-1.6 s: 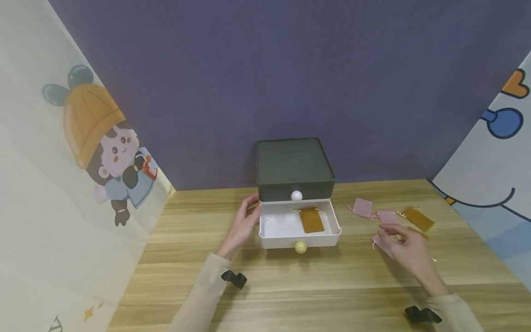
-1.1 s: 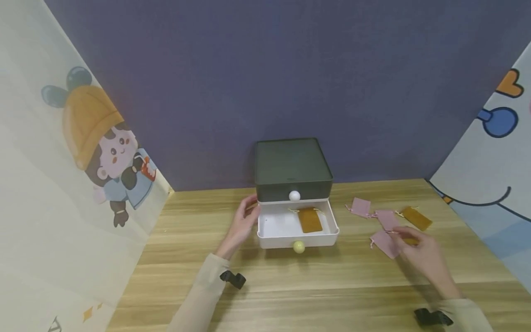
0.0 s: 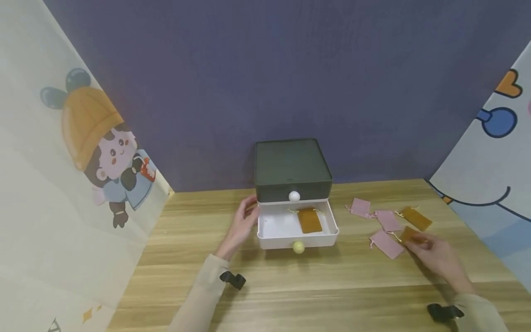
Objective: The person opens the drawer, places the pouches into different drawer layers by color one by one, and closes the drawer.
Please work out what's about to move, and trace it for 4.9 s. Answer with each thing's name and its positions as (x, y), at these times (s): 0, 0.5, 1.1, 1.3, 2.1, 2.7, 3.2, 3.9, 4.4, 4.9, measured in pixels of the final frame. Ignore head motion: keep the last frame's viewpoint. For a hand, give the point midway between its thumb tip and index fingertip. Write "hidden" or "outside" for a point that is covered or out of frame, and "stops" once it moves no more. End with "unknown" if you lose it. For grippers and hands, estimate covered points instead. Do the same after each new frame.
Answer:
mustard-yellow drawstring pouch: (412, 236) (411, 236) (411, 236) (411, 236) (409, 235) (398, 231) (383, 224) (366, 220) (356, 217) (343, 214)
right hand: (416, 240) (416, 242) (415, 244) (415, 245) (416, 236) (407, 233) (394, 226) (373, 224) (364, 221) (351, 220)

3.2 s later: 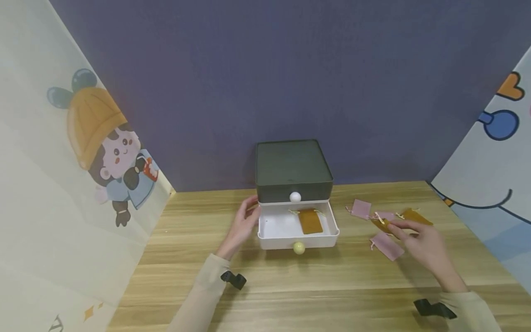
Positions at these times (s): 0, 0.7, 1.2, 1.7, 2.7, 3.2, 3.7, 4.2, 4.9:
mustard-yellow drawstring pouch: (383, 225) (365, 221) (355, 218) (343, 215) (319, 216) (312, 218) (308, 217) (306, 216) (307, 221)
right hand: (395, 227) (374, 225) (365, 222) (351, 221) (329, 221) (323, 221) (315, 220) (312, 217) (316, 215)

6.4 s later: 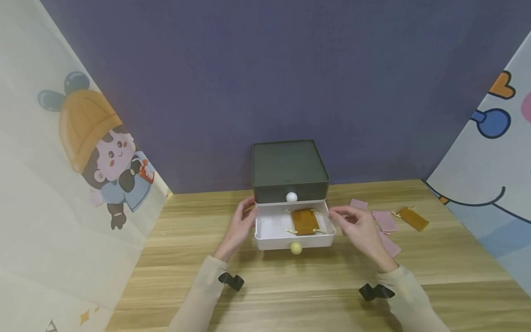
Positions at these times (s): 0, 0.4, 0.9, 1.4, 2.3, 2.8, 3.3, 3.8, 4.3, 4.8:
right hand: (333, 215) (340, 217) (350, 220) (362, 221) (382, 220) (394, 221) (402, 224) (417, 224) (420, 228) (422, 230)

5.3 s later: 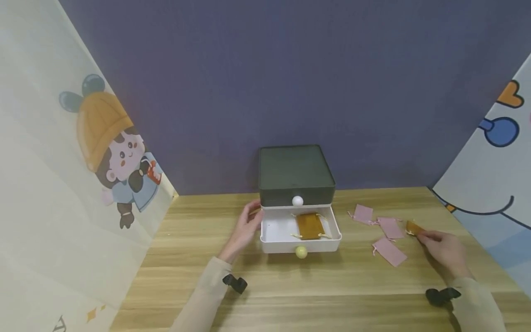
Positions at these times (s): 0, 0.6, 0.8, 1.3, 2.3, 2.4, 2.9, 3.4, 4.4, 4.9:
mustard-yellow drawstring pouch: (416, 230) (407, 227) (404, 225) (395, 224) (379, 222) (377, 222) (366, 223) (355, 224) (336, 220) (324, 218)
right hand: (428, 236) (419, 234) (415, 233) (406, 231) (392, 230) (389, 230) (377, 233) (366, 234) (348, 228) (336, 227)

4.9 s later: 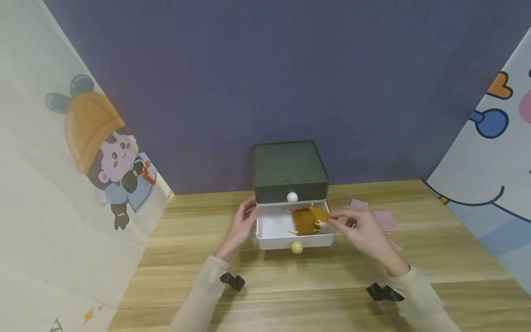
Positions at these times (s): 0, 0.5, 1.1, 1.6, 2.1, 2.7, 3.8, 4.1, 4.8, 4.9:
mustard-yellow drawstring pouch: (319, 214) (312, 217) (305, 219) (304, 222) (304, 217) stops
right hand: (331, 223) (321, 224) (313, 223) (314, 224) (316, 227) (302, 251) (300, 252) (300, 252) (299, 247) (299, 247)

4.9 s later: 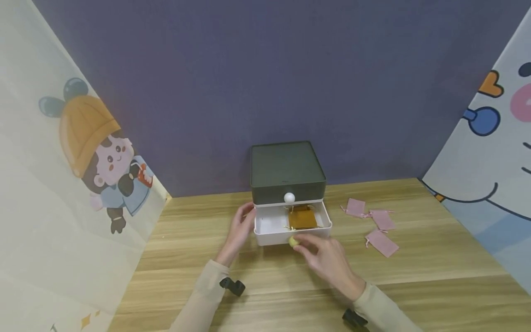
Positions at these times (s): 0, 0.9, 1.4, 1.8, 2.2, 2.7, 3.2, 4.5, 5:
white drawer with yellow knob: (292, 225) (292, 223) (291, 222) (291, 220) (290, 219) (291, 219) (290, 218) (290, 214) (289, 211)
right hand: (297, 247) (295, 240) (295, 238) (295, 236) (295, 235) (294, 233) (293, 229) (292, 220) (291, 218)

